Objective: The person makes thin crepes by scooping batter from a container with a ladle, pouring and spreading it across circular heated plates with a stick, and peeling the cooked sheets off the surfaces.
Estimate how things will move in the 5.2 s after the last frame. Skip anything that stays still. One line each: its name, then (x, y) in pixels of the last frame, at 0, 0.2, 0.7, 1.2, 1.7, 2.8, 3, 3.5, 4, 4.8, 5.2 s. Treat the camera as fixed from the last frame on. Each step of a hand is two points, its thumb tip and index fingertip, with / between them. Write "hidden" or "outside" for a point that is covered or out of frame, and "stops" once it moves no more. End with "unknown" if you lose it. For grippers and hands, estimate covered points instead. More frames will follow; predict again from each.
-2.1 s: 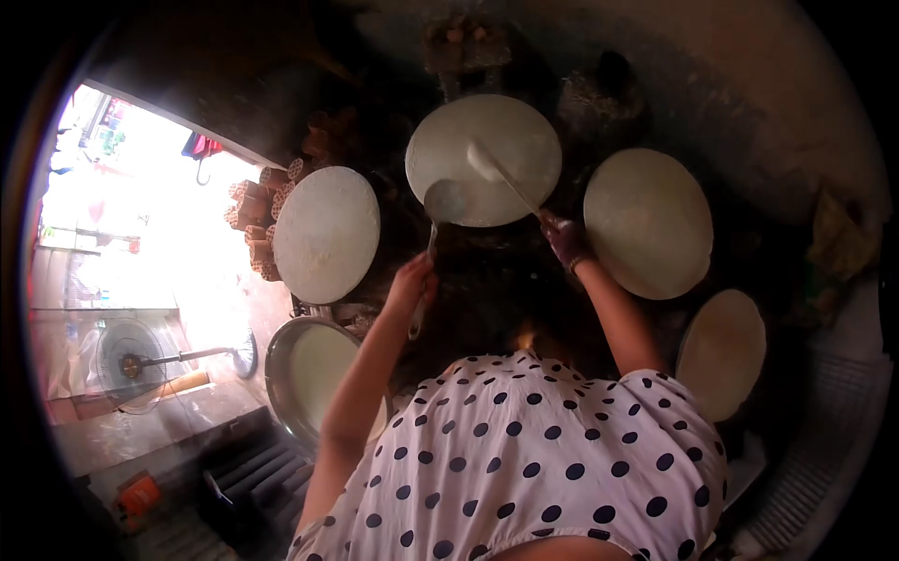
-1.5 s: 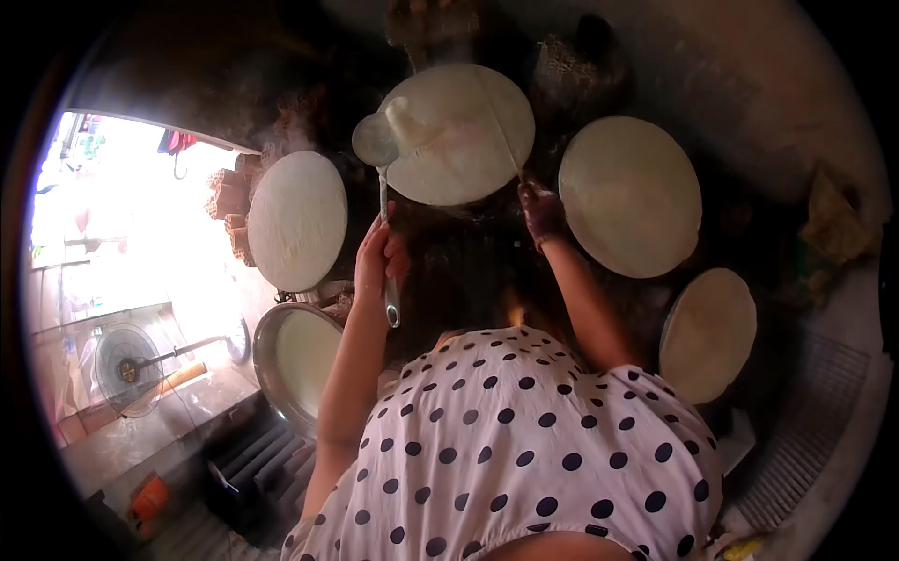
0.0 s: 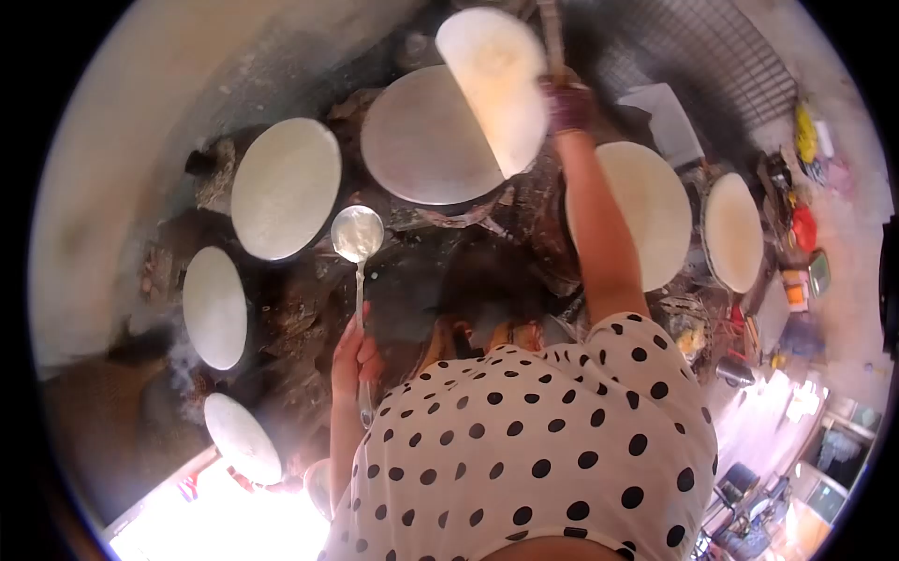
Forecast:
metal ladle: (360, 288) (434, 269) (582, 263) (530, 329) (442, 420) (448, 419) (450, 422) (430, 499) (425, 491) outside (345, 502)
long flat spreading stick: (553, 49) (758, 169) (742, 310) (744, 271) (533, 309) (543, 270) (547, 268) (425, 412) (404, 478) (348, 560) (371, 460)
thin round cooked crepe: (496, 87) (676, 106) (753, 238) (735, 228) stops
left hand: (357, 330)/(366, 307) (425, 313)/(435, 292) (570, 301)/(577, 286) (518, 375)/(529, 351) (449, 456)/(448, 436) (456, 446)/(461, 435) (458, 448)/(461, 437) (454, 508)/(448, 498) (437, 494)/(435, 487) outside (366, 518)/(359, 503)
right hand: (542, 80)/(549, 91) (737, 161)/(734, 159) (738, 282)/(734, 288) (721, 268)/(717, 272) (565, 331)/(575, 332) (555, 257)/(555, 252) (556, 252)/(556, 246) (467, 403)/(464, 398) (411, 471)/(412, 460) (372, 547)/(365, 545) (425, 453)/(404, 451)

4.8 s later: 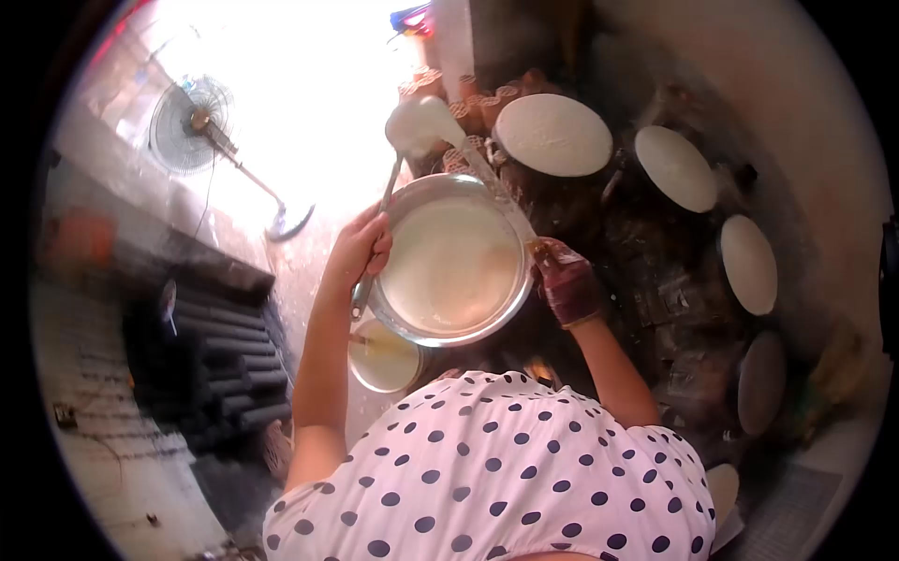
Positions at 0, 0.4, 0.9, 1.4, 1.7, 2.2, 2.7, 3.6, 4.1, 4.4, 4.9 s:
metal ladle: (395, 175) (587, 235) (765, 344) (793, 393) (798, 370) (802, 290) (777, 278) (776, 294) (765, 295) stops
long flat spreading stick: (499, 194) (617, 283) (710, 401) (767, 432) (768, 406) (767, 400) (774, 399) (775, 372) (786, 382) (774, 367) (776, 368)
left hand: (379, 216)/(392, 200) (564, 254)/(576, 250) (760, 333)/(760, 345) (787, 394)/(783, 397) (789, 370)/(794, 365) (793, 291)/(794, 290) (769, 276)/(766, 280) (767, 293)/(766, 299) (755, 295)/(756, 301) (755, 298)/(756, 303) (749, 299)/(748, 302)
right hand: (537, 248)/(530, 235) (620, 347)/(635, 327) (672, 451)/(686, 451) (746, 455)/(752, 454) (758, 405)/(761, 411) (756, 396)/(753, 404) (766, 406)/(767, 409) (766, 394)/(760, 397) (777, 401)/(772, 403) (765, 392)/(767, 388) (762, 399)/(764, 403)

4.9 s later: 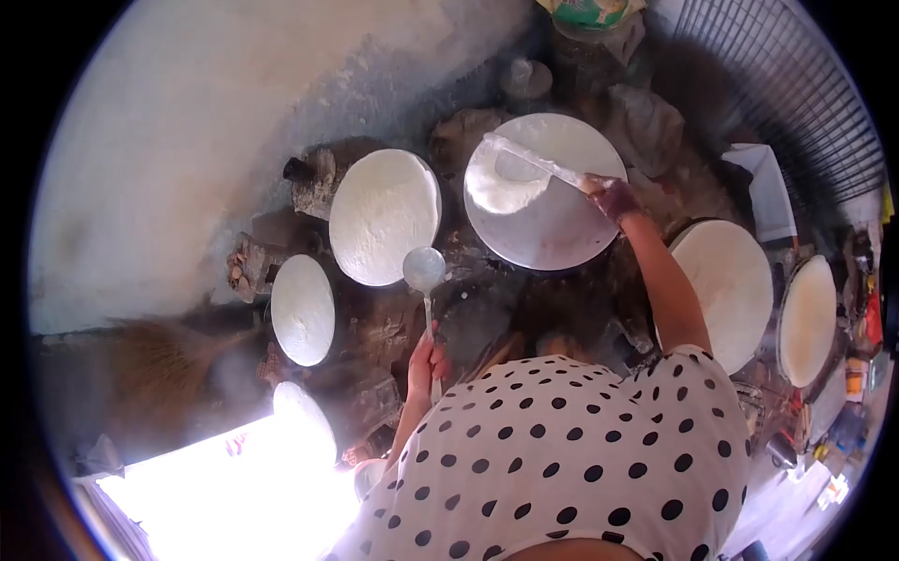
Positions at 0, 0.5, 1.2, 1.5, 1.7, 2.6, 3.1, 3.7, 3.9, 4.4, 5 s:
metal ladle: (427, 306) (437, 336) (423, 358) (391, 384) (381, 394) (416, 375) (462, 354) (459, 356) (465, 357) (503, 262) (489, 286)
long flat spreading stick: (548, 165) (541, 203) (506, 228) (525, 257) (476, 250) (585, 258) (615, 248) (582, 235) (580, 240) (601, 237) (545, 253)
left hand: (428, 339)/(435, 325) (437, 367)/(446, 353) (420, 387)/(431, 376) (392, 413)/(400, 401) (381, 421)/(390, 410) (415, 403)/(422, 388) (458, 386)/(467, 369) (451, 389)/(462, 373) (456, 388)/(467, 374) (508, 280)/(515, 277) (480, 308)/(492, 294)
right hand: (590, 197)/(597, 183) (592, 203)/(593, 191) (509, 266)/(520, 269) (509, 284)/(512, 291) (467, 277)/(481, 279) (592, 292)/(593, 305) (615, 259)/(614, 278) (589, 257)/(596, 247) (591, 263)/(595, 253) (598, 279)/(603, 271) (588, 273)/(588, 257)

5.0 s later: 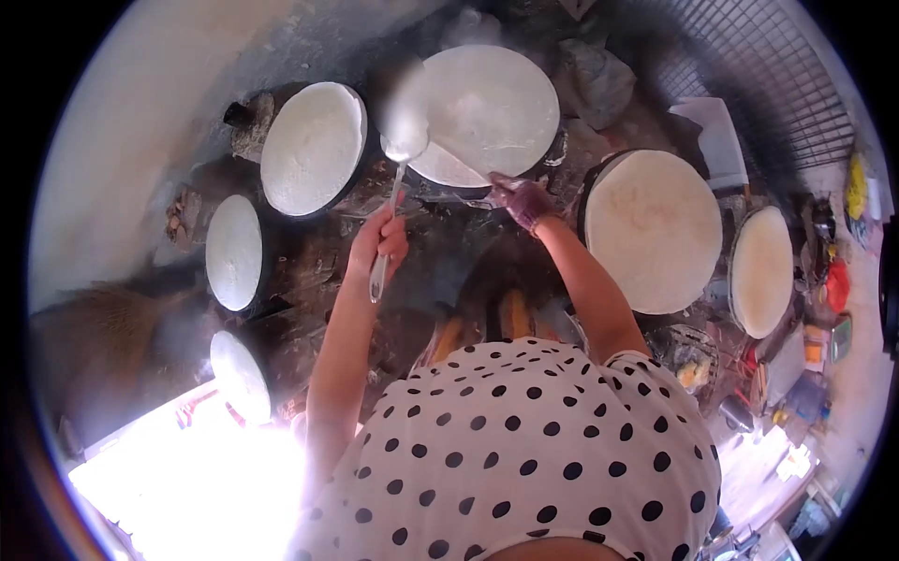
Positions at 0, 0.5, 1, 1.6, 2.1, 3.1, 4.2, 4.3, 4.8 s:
metal ladle: (398, 185) (391, 266) (426, 283) (546, 296) (644, 305) (698, 263) (506, 223) (461, 234) (389, 298)
long flat spreading stick: (464, 164) (493, 192) (587, 193) hidden hidden (713, 341) (679, 274) (676, 259) (682, 238)
thin round cooked crepe: (653, 231) (653, 231) (653, 231) (765, 241) (758, 262) hidden hidden hidden hidden
left hand: (387, 208)/(400, 195) (372, 306)/(390, 283) (407, 315)/(424, 299) (523, 326)/(539, 312) (619, 337)/(629, 322) (693, 277)/(694, 262) (492, 262)/(491, 272) (452, 276)/(451, 285) (390, 327)/(391, 331)
right hand: (509, 183)/(511, 171) (502, 205)/(507, 185) (597, 241)/(614, 230) (833, 297)/(831, 299) (751, 316)/(740, 323) (699, 372)/(712, 359) (659, 291)/(669, 287) (656, 278)/(666, 270) (669, 274)/(674, 264)

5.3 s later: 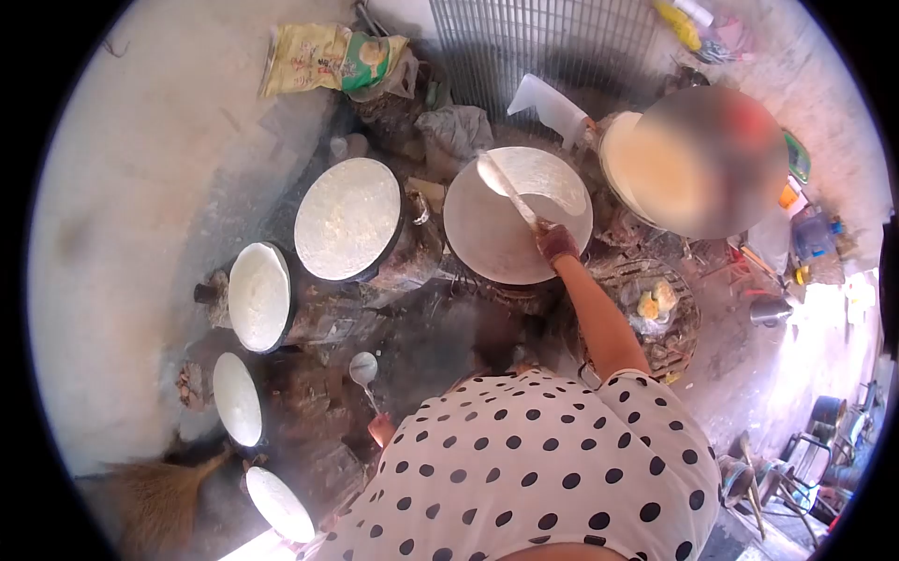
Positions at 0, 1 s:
right hand: (536, 231)/(538, 219) (556, 227)/(552, 217)

